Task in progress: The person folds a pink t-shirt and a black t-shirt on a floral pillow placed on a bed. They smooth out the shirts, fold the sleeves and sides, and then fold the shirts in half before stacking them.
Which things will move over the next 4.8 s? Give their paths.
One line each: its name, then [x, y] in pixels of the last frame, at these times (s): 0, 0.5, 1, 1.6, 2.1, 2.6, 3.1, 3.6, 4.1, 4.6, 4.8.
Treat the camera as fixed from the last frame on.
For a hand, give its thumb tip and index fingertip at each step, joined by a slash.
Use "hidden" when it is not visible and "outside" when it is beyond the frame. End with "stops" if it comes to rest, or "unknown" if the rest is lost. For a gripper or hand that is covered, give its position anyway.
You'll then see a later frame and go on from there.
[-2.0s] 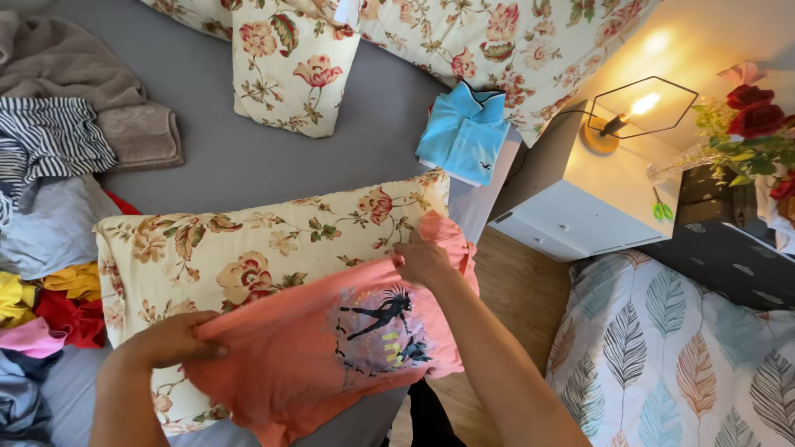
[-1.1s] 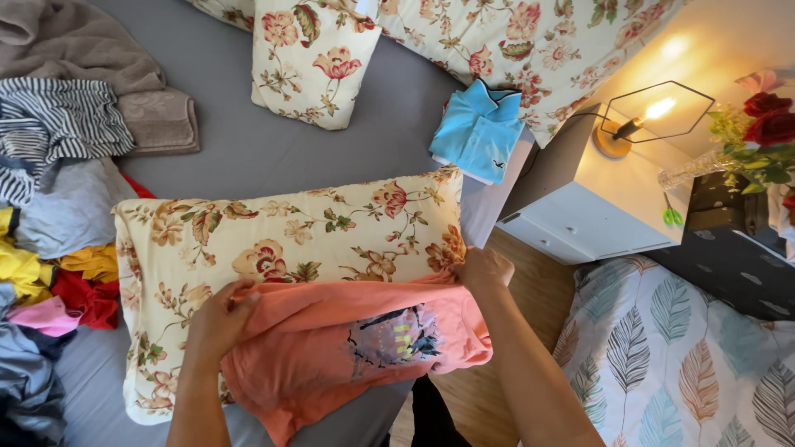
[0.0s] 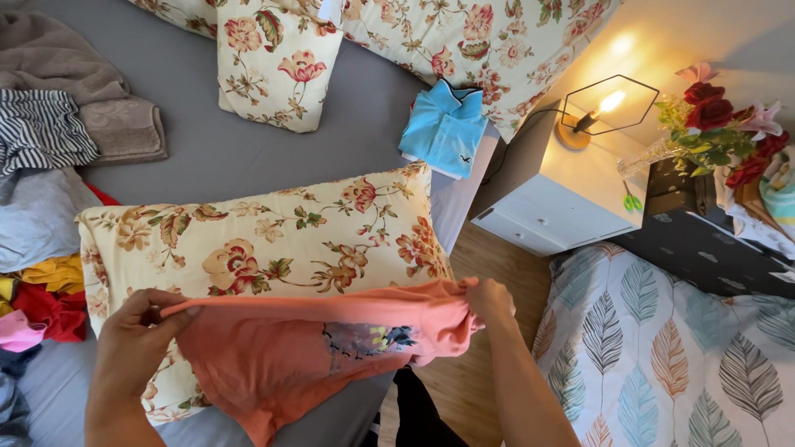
pink long-sleeved t-shirt: [325, 348] [327, 318] [332, 315] [325, 305] [331, 308] [334, 303] [335, 302] [344, 302] [332, 307] [331, 307] [340, 302]
left hand: [188, 318]/[183, 302] [159, 282]/[148, 282] [367, 291]/[369, 265] [392, 256]/[382, 228] [299, 281]/[273, 265] [199, 324]/[183, 344] [208, 312]/[196, 322] [205, 340]/[217, 314] [198, 312]/[207, 328] [191, 328]/[147, 297] [133, 334]/[134, 321]
right hand: [472, 288]/[473, 302] [423, 178]/[456, 129] [457, 265]/[442, 242] [454, 246]/[461, 249] [420, 236]/[422, 239] [451, 216]/[449, 223] [460, 250]/[457, 249] [478, 230]/[476, 224] [453, 262]/[455, 263] [468, 263]/[465, 246] [519, 241]/[520, 217]

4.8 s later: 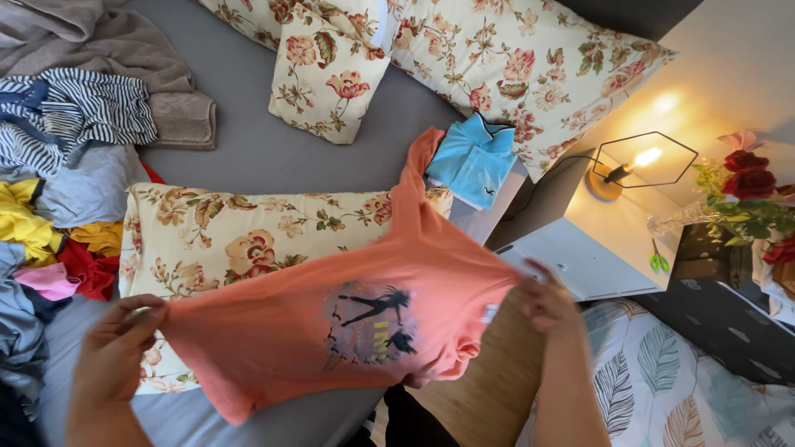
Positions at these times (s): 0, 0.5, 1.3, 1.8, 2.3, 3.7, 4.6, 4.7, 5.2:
pink long-sleeved t-shirt: [342, 317] [369, 285] [355, 136] [330, 264] [323, 263] [301, 275] [311, 273] [320, 272] [324, 257]
left hand: [153, 316]/[156, 305] [115, 239]/[99, 237] outside [170, 334]/[159, 325] [238, 305]/[252, 288] [387, 223]/[387, 214] [354, 219]/[349, 220] [332, 189]/[329, 198] [229, 284]/[206, 287]
right hand: [527, 283]/[531, 259] [629, 227]/[647, 240] [653, 159]/[675, 183] [495, 311]/[507, 304] [383, 294]/[361, 286] [413, 280]/[425, 281] [419, 297]/[425, 294] stops

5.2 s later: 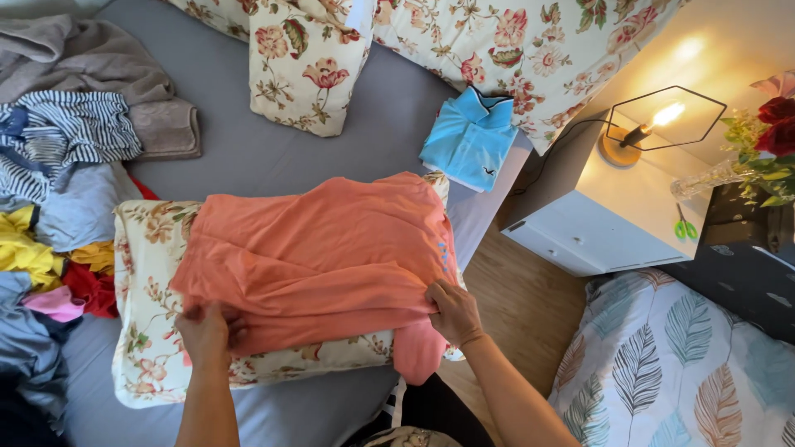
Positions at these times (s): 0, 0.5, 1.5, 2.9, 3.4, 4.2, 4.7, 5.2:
left hand: [226, 302]/[205, 305] [199, 289]/[191, 290] [211, 295]/[199, 304] [181, 208]/[188, 191] [180, 354]/[181, 335] [176, 351]/[151, 334] [331, 333]/[318, 306] [416, 307]/[418, 300]
right hand: [429, 302]/[431, 301] [424, 310]/[423, 299] [433, 282]/[434, 266] [439, 266]/[437, 255] [438, 306]/[422, 292] [451, 317]/[446, 283] [454, 316]/[457, 293] [461, 302]/[466, 292]

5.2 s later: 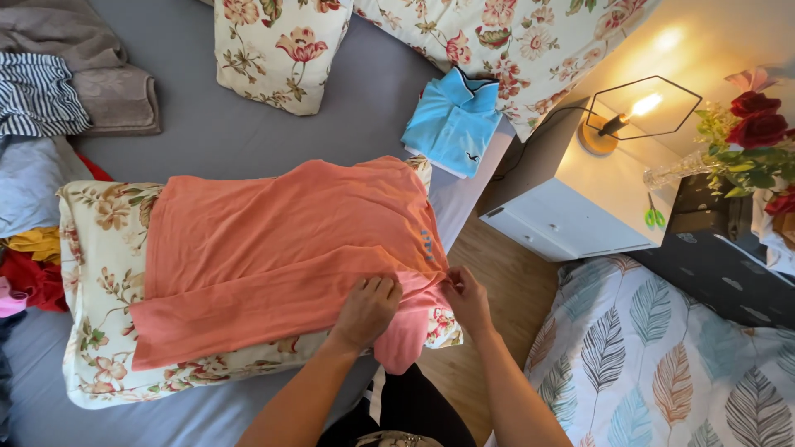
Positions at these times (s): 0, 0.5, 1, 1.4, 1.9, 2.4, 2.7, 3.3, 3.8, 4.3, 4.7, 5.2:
pink long-sleeved t-shirt: [296, 258] [298, 256] [303, 254] [299, 254] [292, 262] [272, 268] [284, 270] [267, 269] [263, 272] [265, 267] [265, 267] [295, 265]
left hand: [393, 291]/[396, 284] [400, 290]/[403, 288] [390, 311]/[396, 287] [264, 251]/[249, 235] [327, 165]/[326, 167] [392, 226]/[364, 210] [384, 238]/[374, 238] [372, 218]/[371, 220] [395, 221]/[392, 227] [383, 178]/[388, 180] [319, 137]/[324, 140] [302, 180]/[301, 165]
right hand: [440, 286]/[444, 275] [431, 292]/[442, 273] [451, 282]/[449, 275] [440, 233]/[441, 230] [404, 184]/[418, 185] [387, 257]/[366, 250] [411, 259]/[411, 233] [390, 279]/[402, 257] [399, 296]/[401, 281] [398, 296]/[403, 288] [396, 293]/[393, 277] [433, 258]/[427, 258]

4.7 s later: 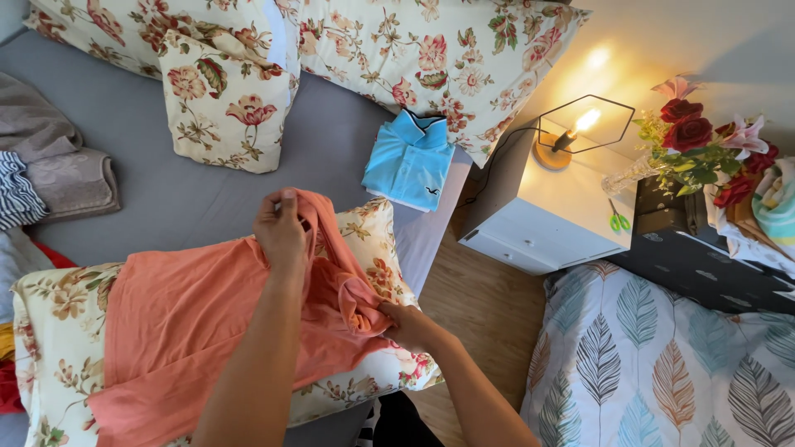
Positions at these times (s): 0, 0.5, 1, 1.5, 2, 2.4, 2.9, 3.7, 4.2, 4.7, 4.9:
pink long-sleeved t-shirt: [242, 333] [276, 321] [273, 324] [276, 315] [279, 320] [267, 323] [274, 334] [277, 337] [302, 342] [294, 340] [281, 343]
left hand: [283, 193]/[289, 195] [271, 238]/[269, 222] outside [136, 420]/[122, 425] [143, 415]/[140, 418] [131, 433]/[85, 405] outside/[143, 424] [169, 283]/[173, 275] [162, 293]/[172, 290] [138, 280]/[136, 283] [178, 271]/[152, 255]
right hand: [382, 336]/[377, 319] [415, 292]/[409, 293] [417, 332]/[424, 328] [418, 333]/[429, 327] [411, 381]/[421, 318] [414, 366]/[383, 339] [434, 383]/[394, 357] [377, 239]/[387, 236] [411, 238]/[414, 245] [399, 237]/[407, 242] [385, 257]/[401, 255]

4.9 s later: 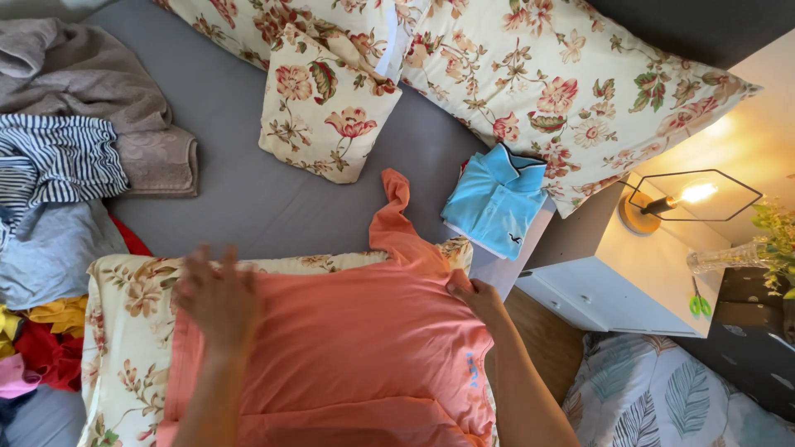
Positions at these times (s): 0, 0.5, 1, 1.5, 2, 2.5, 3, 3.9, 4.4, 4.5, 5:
pink long-sleeved t-shirt: [333, 360] [333, 339] [328, 333] [326, 354] [325, 396] [331, 386] [332, 381] [336, 386] [340, 390] [340, 389] [333, 387]
left hand: [252, 269]/[232, 248] [381, 233]/[375, 227] [337, 221]/[348, 223] [181, 280]/[178, 269] [160, 388]/[158, 378] [151, 405]/[157, 388] [179, 398]/[183, 382] [444, 398]/[449, 349] [449, 393]/[450, 350] stops
right hand: [446, 289]/[459, 288] [460, 265]/[453, 271] [432, 253]/[437, 255] [439, 252]/[453, 250] [472, 343]/[485, 334] [472, 376]/[478, 356] [462, 380]/[457, 360] [463, 310]/[463, 307] [466, 310]/[462, 308] [467, 304]/[466, 303] [475, 297]/[483, 304]

